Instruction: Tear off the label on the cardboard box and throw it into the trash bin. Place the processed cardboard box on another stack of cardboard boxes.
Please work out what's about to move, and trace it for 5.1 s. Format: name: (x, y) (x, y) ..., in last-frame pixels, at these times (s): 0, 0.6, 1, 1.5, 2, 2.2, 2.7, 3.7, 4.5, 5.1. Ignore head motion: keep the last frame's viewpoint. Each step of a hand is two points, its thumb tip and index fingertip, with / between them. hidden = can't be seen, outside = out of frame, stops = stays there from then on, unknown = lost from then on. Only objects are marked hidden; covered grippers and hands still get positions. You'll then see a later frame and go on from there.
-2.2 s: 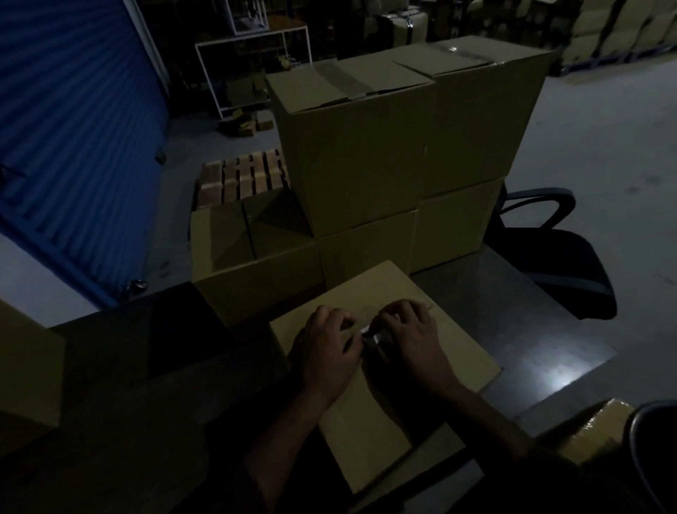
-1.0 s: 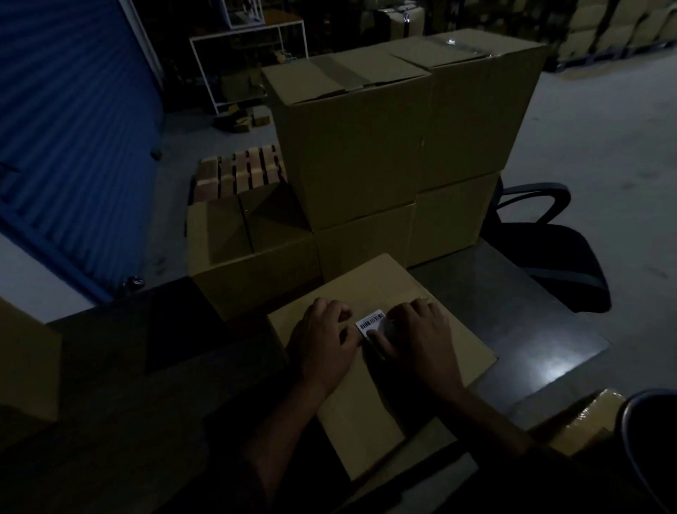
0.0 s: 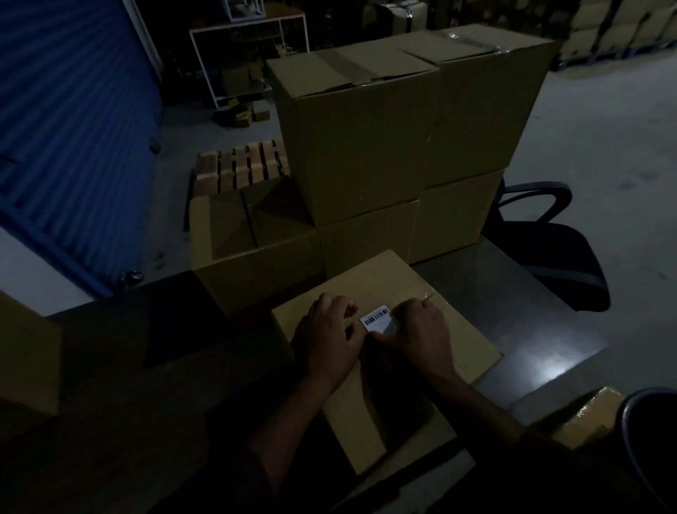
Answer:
brown cardboard box: (385, 365) (385, 365) (385, 365) (385, 365) (385, 365) (385, 365) (385, 365) (385, 365) (361, 361) (188, 276)
white barcode label: (380, 323) (382, 320) (382, 325) (397, 314) (510, 333) (610, 386) outside hidden hidden hidden
left hand: (356, 318)/(355, 307) (356, 318)/(355, 306) (355, 317)/(355, 305) (356, 317)/(355, 302) (464, 326)/(467, 302) (561, 361)/(565, 340) outside (617, 349)/(616, 339) (340, 378)/(277, 371) outside
right hand: (367, 329)/(394, 313) (368, 327)/(393, 308) (385, 306)/(391, 300) (407, 295)/(404, 300) (530, 331)/(529, 330) (631, 389)/(632, 388) outside (615, 348)/(616, 352) (427, 343)/(430, 314) (284, 257)/(312, 186)

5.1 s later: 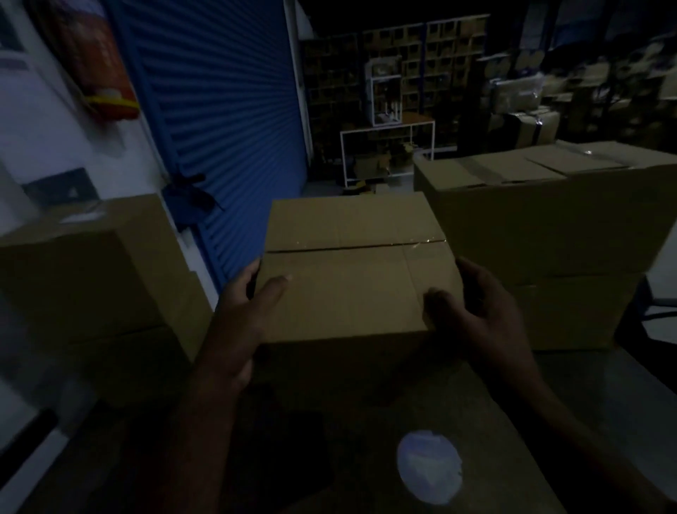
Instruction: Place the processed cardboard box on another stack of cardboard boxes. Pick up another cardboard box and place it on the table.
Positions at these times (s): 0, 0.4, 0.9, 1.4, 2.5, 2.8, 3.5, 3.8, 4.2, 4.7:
brown cardboard box: (357, 297) (359, 229) (371, 221) (378, 234) (373, 237) stops
brown cardboard box: (95, 270) (95, 270) (95, 270) (95, 270) (95, 270) (99, 272) (113, 260) (162, 292) (280, 382) (440, 439)
white barcode label: (83, 217) (83, 217) (83, 217) (83, 217) (83, 217) (81, 218) (103, 206) (154, 236) (277, 333) (442, 393)
left hand: (287, 267)/(277, 251) (300, 188)/(291, 170) (316, 182)/(311, 185) (326, 194)/(319, 183) (56, 241)/(32, 241) (16, 229)/outside (16, 228)/(5, 233) (69, 266)/(55, 272) (205, 359)/(185, 345) (396, 425)/(355, 401)
right hand: (436, 290)/(458, 251) (407, 188)/(430, 160) (410, 205)/(417, 168) (406, 211)/(406, 188) (120, 233)/(132, 216) (109, 212)/(131, 218) (149, 216)/(152, 210) (208, 246)/(208, 229) (343, 361)/(346, 331) (518, 414)/(515, 397)

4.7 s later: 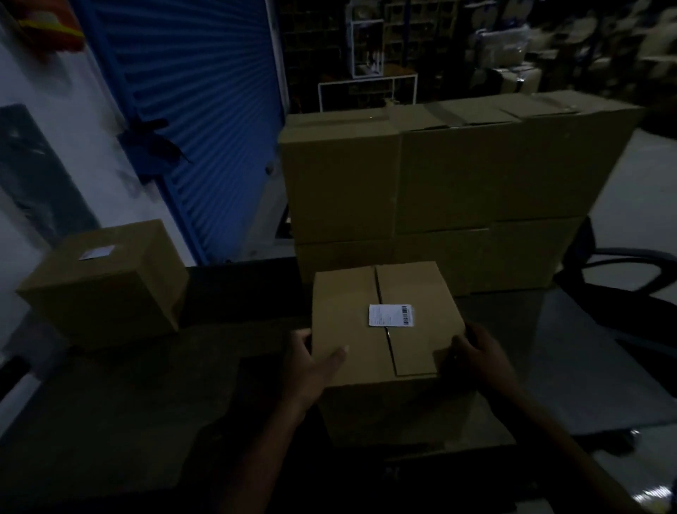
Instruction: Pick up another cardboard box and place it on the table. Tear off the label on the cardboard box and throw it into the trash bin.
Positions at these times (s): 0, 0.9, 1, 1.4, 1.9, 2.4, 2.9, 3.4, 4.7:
brown cardboard box: (389, 355) (432, 347) (431, 347) (431, 340) (436, 336) (436, 336) (435, 339) (435, 345) (441, 347)
white barcode label: (391, 316) (444, 324) (445, 325) (439, 322) (442, 321) stops
left hand: (349, 342)/(315, 327) (439, 307)/(423, 300) (445, 306)/(430, 297) (449, 313)/(434, 310) (446, 314)/(434, 312) (442, 310)/(429, 314) (435, 307)/(424, 301) (400, 317)/(372, 300) (438, 303)/(427, 294)
right hand: (454, 329)/(455, 317) (461, 319)/(466, 320) (461, 318)/(466, 323) (456, 315)/(464, 317) (454, 314)/(461, 322) (450, 318)/(454, 315) (461, 335)/(468, 327) (466, 304)/(461, 296) (449, 311)/(458, 311)

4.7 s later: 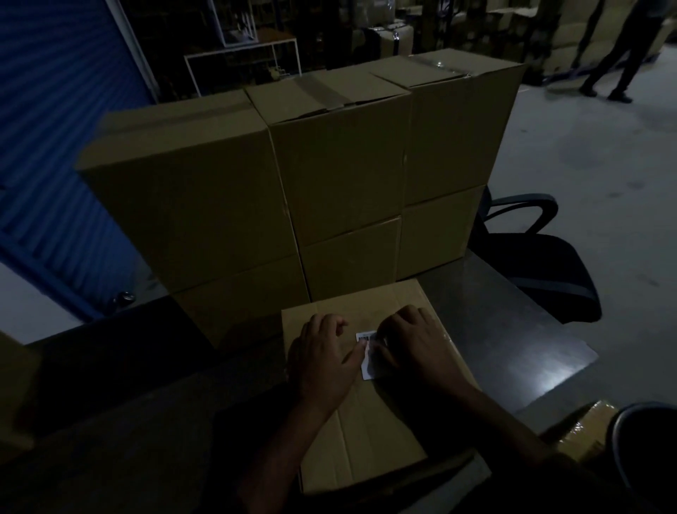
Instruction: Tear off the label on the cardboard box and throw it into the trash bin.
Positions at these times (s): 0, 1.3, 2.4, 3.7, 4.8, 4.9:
brown cardboard box: (376, 390) (390, 386) (396, 388) (392, 394) (385, 392) (385, 392)
white barcode label: (371, 355) (382, 353) (384, 357) (378, 367) stops
left hand: (362, 335)/(348, 322) (331, 352)/(295, 364) (365, 333)/(353, 327) (335, 351)/(290, 354) (357, 334)/(342, 344) (357, 334)/(342, 344)
right hand: (376, 337)/(386, 333) (416, 339)/(408, 329) (399, 357)/(412, 355) (397, 348)/(398, 325) (379, 367)/(388, 341) (383, 353)/(391, 345)

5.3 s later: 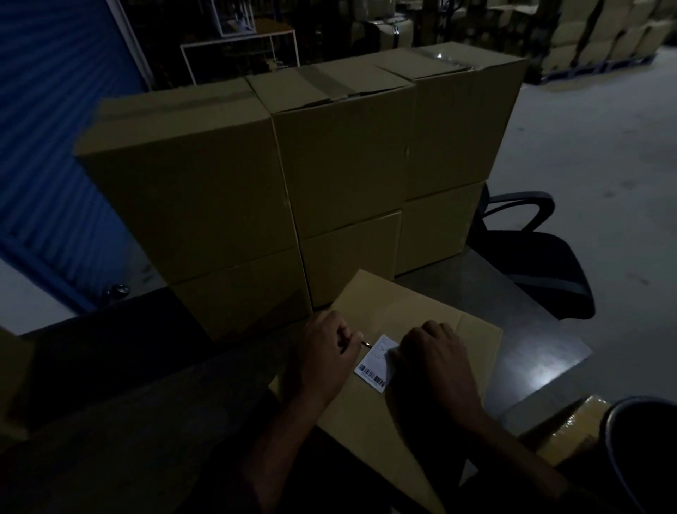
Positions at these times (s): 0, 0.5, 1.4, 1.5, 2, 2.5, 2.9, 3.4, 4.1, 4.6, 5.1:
brown cardboard box: (387, 385) (387, 384) (389, 377) (389, 378) (390, 376) (386, 371) (386, 372) (381, 373) (368, 376) stops
white barcode label: (378, 364) (381, 361) (377, 354) (376, 355) (379, 355) (380, 353) (377, 352) (377, 351) (369, 353) stops
left hand: (359, 327)/(344, 335) (357, 327)/(332, 312) (351, 336)/(344, 337) (351, 339)/(343, 340) (354, 331)/(336, 312) (341, 330)/(298, 324) (348, 333)/(321, 313) (352, 326)/(332, 319) (330, 345)/(293, 334) (341, 333)/(338, 320) (339, 335)/(346, 329)
right hand: (389, 347)/(403, 351) (418, 379)/(423, 363) (384, 344)/(394, 339) (384, 345)/(392, 336) (394, 349)/(400, 339) (403, 342)/(400, 334) (386, 351)/(399, 349) (387, 345)/(400, 343) (390, 355)/(387, 327) (383, 351)/(392, 335) (381, 346)/(396, 333)

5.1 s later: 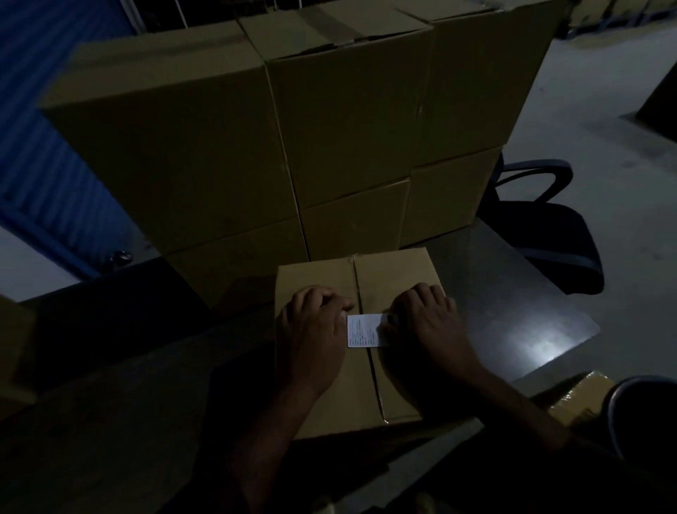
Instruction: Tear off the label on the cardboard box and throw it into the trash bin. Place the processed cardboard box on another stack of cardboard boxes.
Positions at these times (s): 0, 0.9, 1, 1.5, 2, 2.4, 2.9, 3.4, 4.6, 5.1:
white barcode label: (369, 331) (370, 328) (371, 327) (371, 326) (371, 326) (380, 312) (506, 330) outside hidden hidden
left hand: (340, 311)/(347, 304) (341, 309)/(350, 305) (336, 308)/(347, 305) (323, 315)/(345, 302) (321, 316)/(341, 297) (320, 310)/(335, 291) (416, 298)/(425, 278) (660, 445)/(662, 433) (516, 295)/(511, 289) (337, 337)/(279, 322)
right hand: (384, 322)/(400, 309) (382, 315)/(394, 301) (384, 314)/(392, 293) (384, 309)/(384, 300) (385, 306)/(384, 304) (402, 297)/(400, 296) (537, 332)/(539, 324) outside (520, 303)/(515, 302) (421, 341)/(446, 318)

